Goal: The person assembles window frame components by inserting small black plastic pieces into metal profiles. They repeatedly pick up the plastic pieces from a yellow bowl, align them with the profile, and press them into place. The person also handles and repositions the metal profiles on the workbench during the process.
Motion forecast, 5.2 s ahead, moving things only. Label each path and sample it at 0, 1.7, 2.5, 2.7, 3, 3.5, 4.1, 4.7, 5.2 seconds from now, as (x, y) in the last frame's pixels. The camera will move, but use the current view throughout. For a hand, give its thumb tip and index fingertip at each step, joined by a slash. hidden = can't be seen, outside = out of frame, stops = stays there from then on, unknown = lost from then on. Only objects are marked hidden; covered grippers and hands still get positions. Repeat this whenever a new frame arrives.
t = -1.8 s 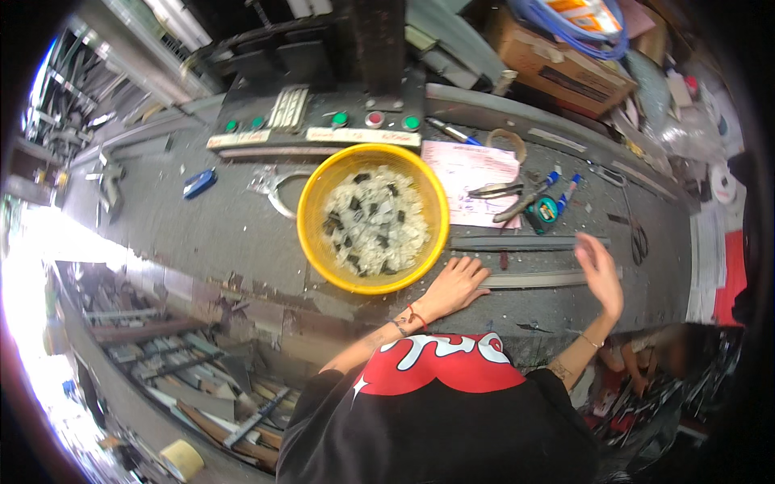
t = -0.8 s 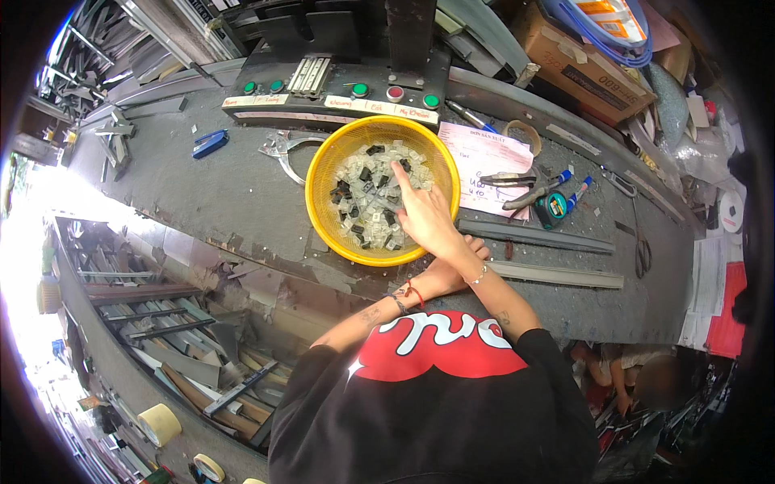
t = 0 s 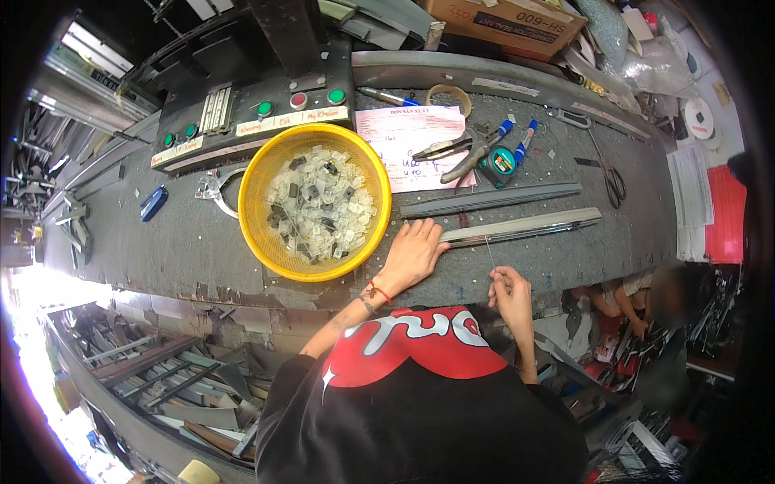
light gray metal profile: (515, 229) (524, 221) (551, 232) (555, 235) (566, 232) (546, 226) (548, 237) (563, 229) (563, 229)
thin metal wire: (490, 254) (502, 251) (541, 268) (546, 270) (556, 281) (551, 273) (549, 262) hidden hidden
small black plastic piece: (496, 275) hidden (501, 291) (507, 294) (516, 290) (520, 289) hidden hidden hidden
left hand: (445, 246)/(436, 234) (421, 261)/(417, 242) (476, 269)/(471, 257) (483, 277)/(485, 263) (490, 283)/(500, 265) (498, 272)/(494, 262) (507, 278)/(501, 265) (616, 275)/(650, 262) unknown
right hand: (496, 274)/(491, 275) (463, 281)/(460, 286) (495, 296)/(491, 300) (504, 299)/(500, 301) (514, 294)/(508, 294) (517, 292)/(511, 295) (527, 286)/(522, 295) (561, 272)/(558, 265) (613, 239)/(610, 232)

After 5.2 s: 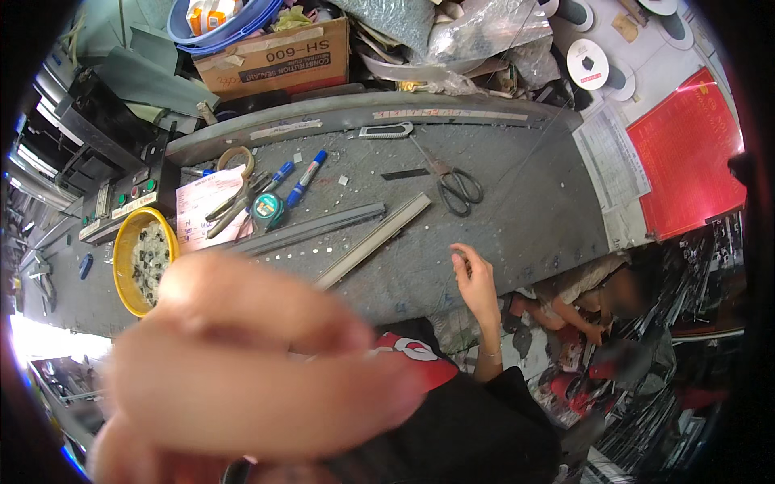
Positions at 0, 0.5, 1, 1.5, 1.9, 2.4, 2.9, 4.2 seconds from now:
left hand: outside outside (418, 327)/(434, 313) (371, 307)/(370, 283) (310, 360)/(291, 335) (243, 424)/(201, 410) (230, 433)/(223, 427) (170, 354)/(174, 350)
right hand: (455, 255)/(455, 248) (529, 167)/(528, 161) (529, 161)/(529, 154) (578, 165)/(576, 163) (437, 167)/(428, 186) (219, 412)/(218, 408) (235, 410)/(228, 405) (184, 356)/(186, 360)

